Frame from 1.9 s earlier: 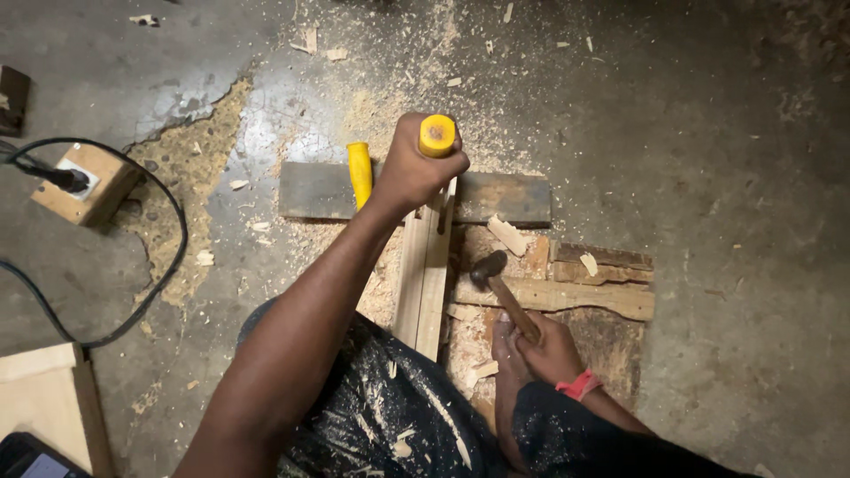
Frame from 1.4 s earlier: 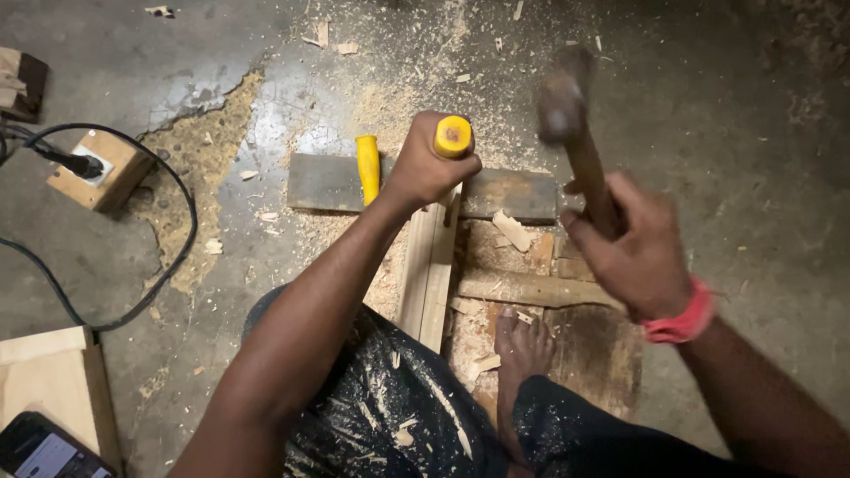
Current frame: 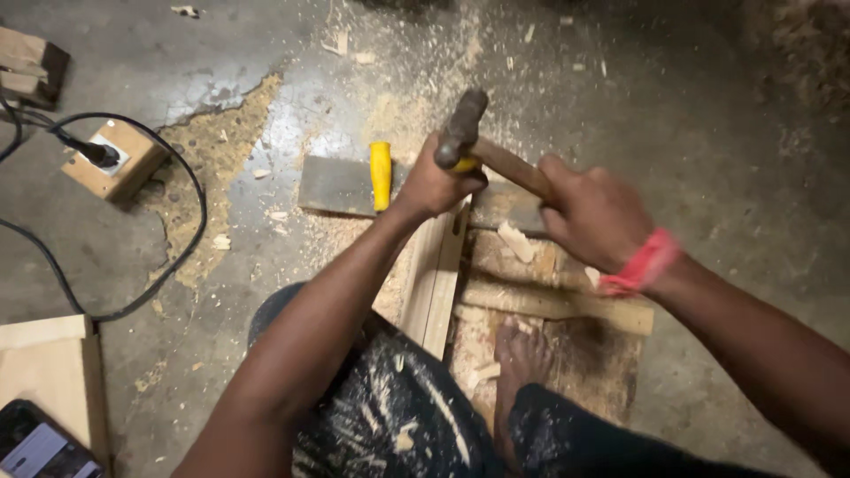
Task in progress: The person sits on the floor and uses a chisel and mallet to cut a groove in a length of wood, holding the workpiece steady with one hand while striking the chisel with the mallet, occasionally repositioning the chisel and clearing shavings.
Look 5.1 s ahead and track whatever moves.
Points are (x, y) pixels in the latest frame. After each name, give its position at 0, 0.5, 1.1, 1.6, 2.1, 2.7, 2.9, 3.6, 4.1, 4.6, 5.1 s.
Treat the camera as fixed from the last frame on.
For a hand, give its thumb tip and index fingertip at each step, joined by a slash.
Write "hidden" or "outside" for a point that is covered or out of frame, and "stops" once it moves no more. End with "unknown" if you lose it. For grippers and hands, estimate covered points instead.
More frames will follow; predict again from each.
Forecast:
yellow-handled chisel: (460, 166) (458, 177) (460, 168) (454, 164) (455, 170) (454, 140) (453, 127) (450, 157) (454, 188) (450, 164) (446, 162)
wooden-handled hammer: (505, 163) (508, 181) (525, 152) (511, 182) (500, 174) (537, 261) (518, 303) (511, 308) stops
left hand: (479, 176)/(478, 163) (485, 184)/(492, 177) (483, 187)/(469, 179) (479, 179)/(472, 178) (474, 186)/(480, 173) (486, 134)/(476, 133) (494, 86)/(485, 101) (487, 175)/(476, 179) (484, 189)/(472, 186) (483, 177)/(470, 181) (478, 172)/(466, 178)
right hand: (549, 201)/(549, 185) (541, 214)/(541, 199) (570, 198)/(554, 179) (548, 213)/(547, 197) (538, 208)/(540, 181) (544, 301)/(543, 288) (522, 340)/(519, 324) (512, 342)/(512, 334) stops

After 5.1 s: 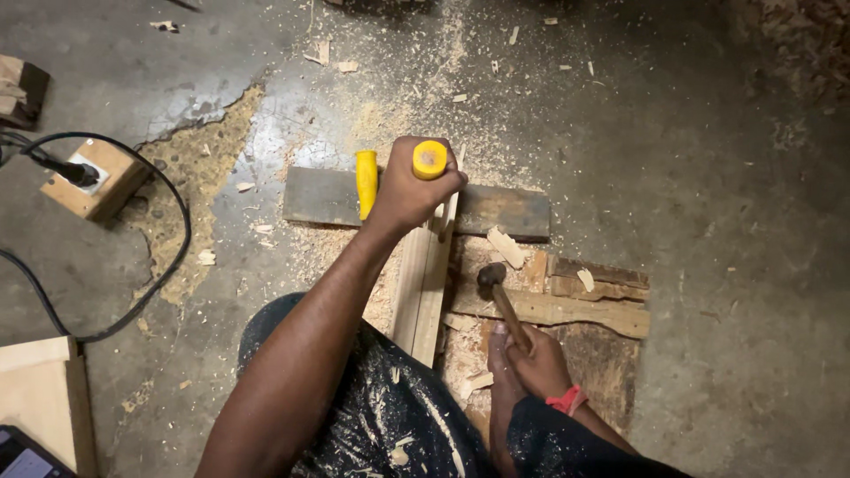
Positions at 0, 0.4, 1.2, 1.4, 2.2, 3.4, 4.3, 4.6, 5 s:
yellow-handled chisel: (428, 169) (434, 171) (442, 181) (437, 188) (442, 186) (422, 203) (433, 154) (423, 210) (433, 150)
wooden-handled hammer: (506, 309) (505, 310) (614, 164) (494, 202) (700, 204) (471, 212) (487, 307) (486, 312) (486, 315)
left hand: (460, 177)/(448, 184) (464, 179)/(453, 184) (468, 191)/(455, 195) (466, 197)/(459, 197) (471, 208)/(460, 200) (451, 214)/(439, 204) (471, 110)/(466, 122) (449, 189)/(439, 182) (468, 118)/(467, 126)
right hand: (510, 346)/(510, 342) (511, 346)/(510, 345) (565, 207)/(574, 201) (519, 228)/(519, 212) (628, 149)/(630, 112) (483, 227)/(503, 208) (493, 329)/(496, 327) (490, 332)/(493, 332) (490, 336)/(496, 334)

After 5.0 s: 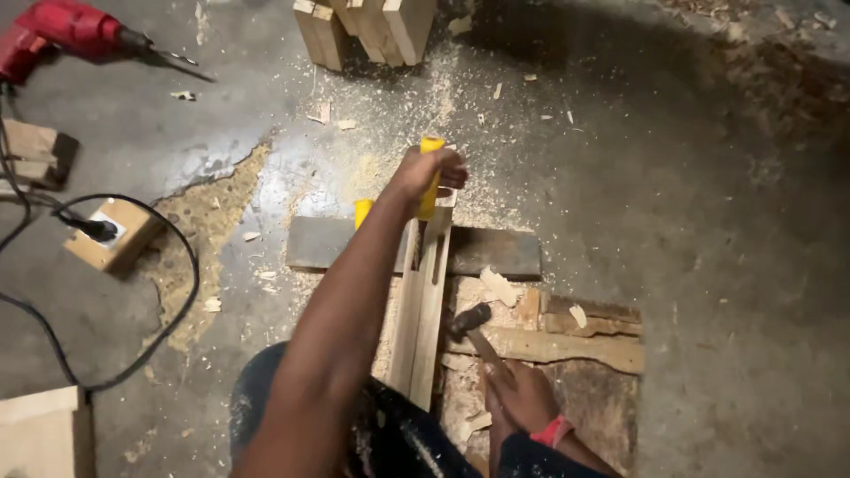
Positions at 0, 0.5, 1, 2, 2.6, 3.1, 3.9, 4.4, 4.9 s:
yellow-handled chisel: (428, 194) (421, 224) (406, 258) (458, 189) (463, 184) (458, 175) (453, 190) (445, 200) (439, 211)
wooden-handled hammer: (486, 351) (490, 356) (492, 352) (496, 346) (497, 347) (496, 346) (533, 299) (486, 203) (480, 218)
left hand: (458, 164)/(458, 172) (451, 217)/(443, 223) (461, 242)/(441, 229) (497, 213)/(477, 199) (501, 209)/(483, 187) (497, 197)/(476, 185) (492, 214)/(471, 204) (479, 216)/(480, 202) (474, 217)/(473, 213)
right hand: (491, 371)/(497, 370) (494, 375)/(496, 381) (495, 375)/(497, 385) (496, 368)/(502, 372) (496, 367)/(506, 370) (496, 366)/(504, 370) (529, 318)/(523, 323) (502, 231)/(527, 251) (490, 239)/(509, 259)

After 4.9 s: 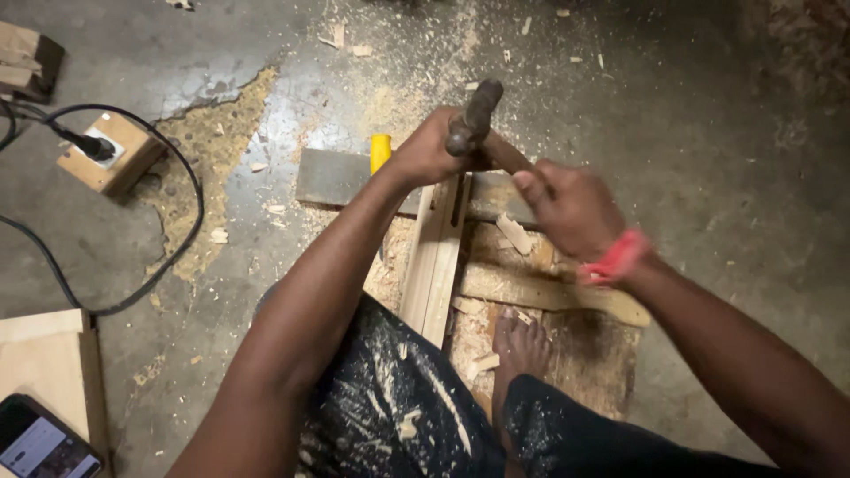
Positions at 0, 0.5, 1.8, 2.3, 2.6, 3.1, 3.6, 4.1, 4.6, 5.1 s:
yellow-handled chisel: (462, 146) (460, 143) (442, 68) (495, 126) stops
wooden-handled hammer: (506, 155) (505, 154) (506, 294) stops
left hand: (500, 154)/(499, 151) (494, 171)/(492, 154) (498, 88)/(479, 90) (507, 157)/(505, 132) (508, 158)/(504, 133) (512, 160)/(508, 124) (510, 158)/(506, 133) (509, 156)/(502, 135) (506, 158)/(500, 139) (506, 154)/(497, 140)
right hand: (516, 178)/(532, 201) (518, 164)/(527, 176) (514, 312)/(509, 319) (515, 310)/(508, 322) stops

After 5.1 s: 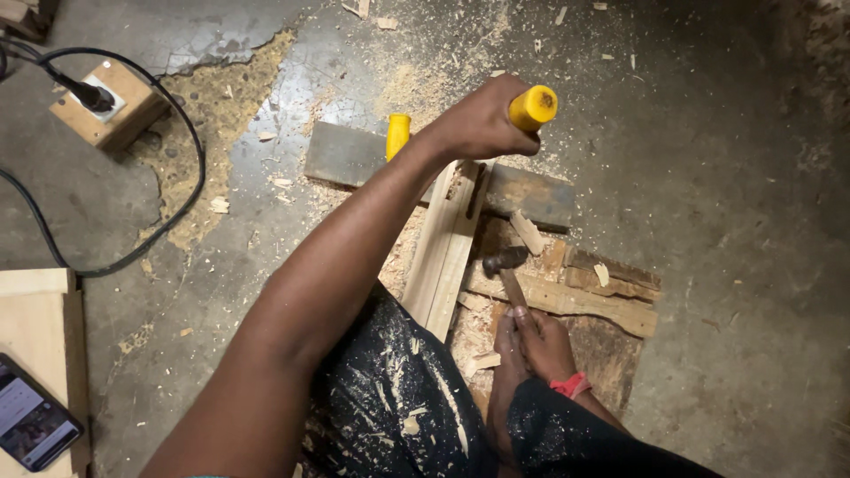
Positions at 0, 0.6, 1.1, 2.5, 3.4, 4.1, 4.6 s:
yellow-handled chisel: (523, 116) (521, 116) (518, 120) (502, 123) (496, 126) (493, 126) (486, 128)
wooden-handled hammer: (515, 292) (515, 291) (517, 290) (668, 93) (647, 86) (787, 150) (804, 144)
left hand: (533, 149)/(526, 134) (529, 151)/(525, 132) (526, 154)/(523, 138) (522, 156)/(516, 136) (511, 156)/(501, 144) stops
right hand: (518, 310)/(511, 327) (519, 310)/(511, 325) (522, 309)/(511, 323) (661, 134)/(640, 173) (642, 138)/(634, 162) outside/(760, 89) outside/(785, 75)

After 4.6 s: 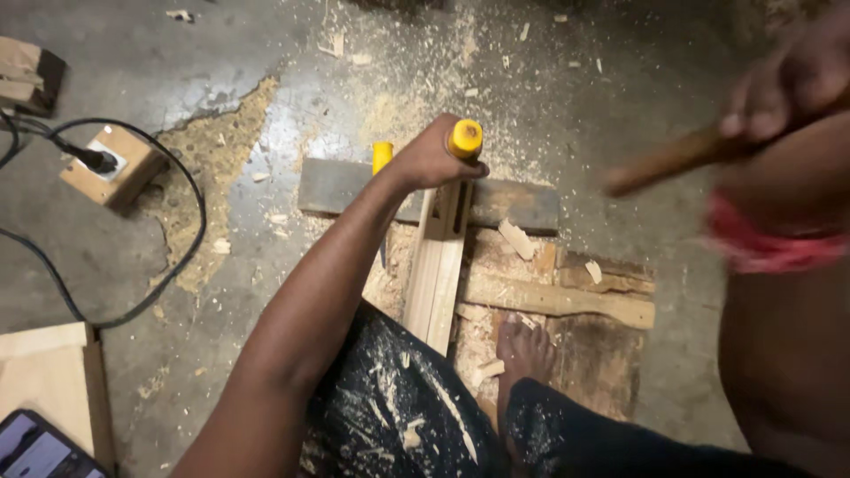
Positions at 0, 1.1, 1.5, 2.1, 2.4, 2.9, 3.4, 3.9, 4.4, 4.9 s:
yellow-handled chisel: (461, 146) (439, 207) (495, 138) (491, 133) (491, 133) (484, 140) (477, 152) (473, 156) (465, 156) (460, 156)
wooden-handled hammer: (724, 139) (512, 305) (515, 302) (514, 302) (514, 302) (515, 302) (706, 143) (736, 146) (716, 172) (725, 179)
left hand: (483, 173)/(472, 161) (502, 208)/(479, 208) (512, 163)/(499, 153) (509, 156)/(500, 142) (510, 155)/(499, 143) (504, 161)/(493, 149) (498, 172)/(482, 165) (495, 176)/(481, 169) (485, 174)/(470, 171) (481, 177)/(471, 171)
right hand: (757, 64)/(700, 80) (512, 334)/(510, 335) (513, 336)/(515, 335) (513, 335)/(514, 332) (512, 334)/(517, 341) (516, 338)/(518, 339) (629, 191)/(631, 212) (642, 146)/(645, 167) (697, 116)/(696, 112) (666, 119)/(660, 115)

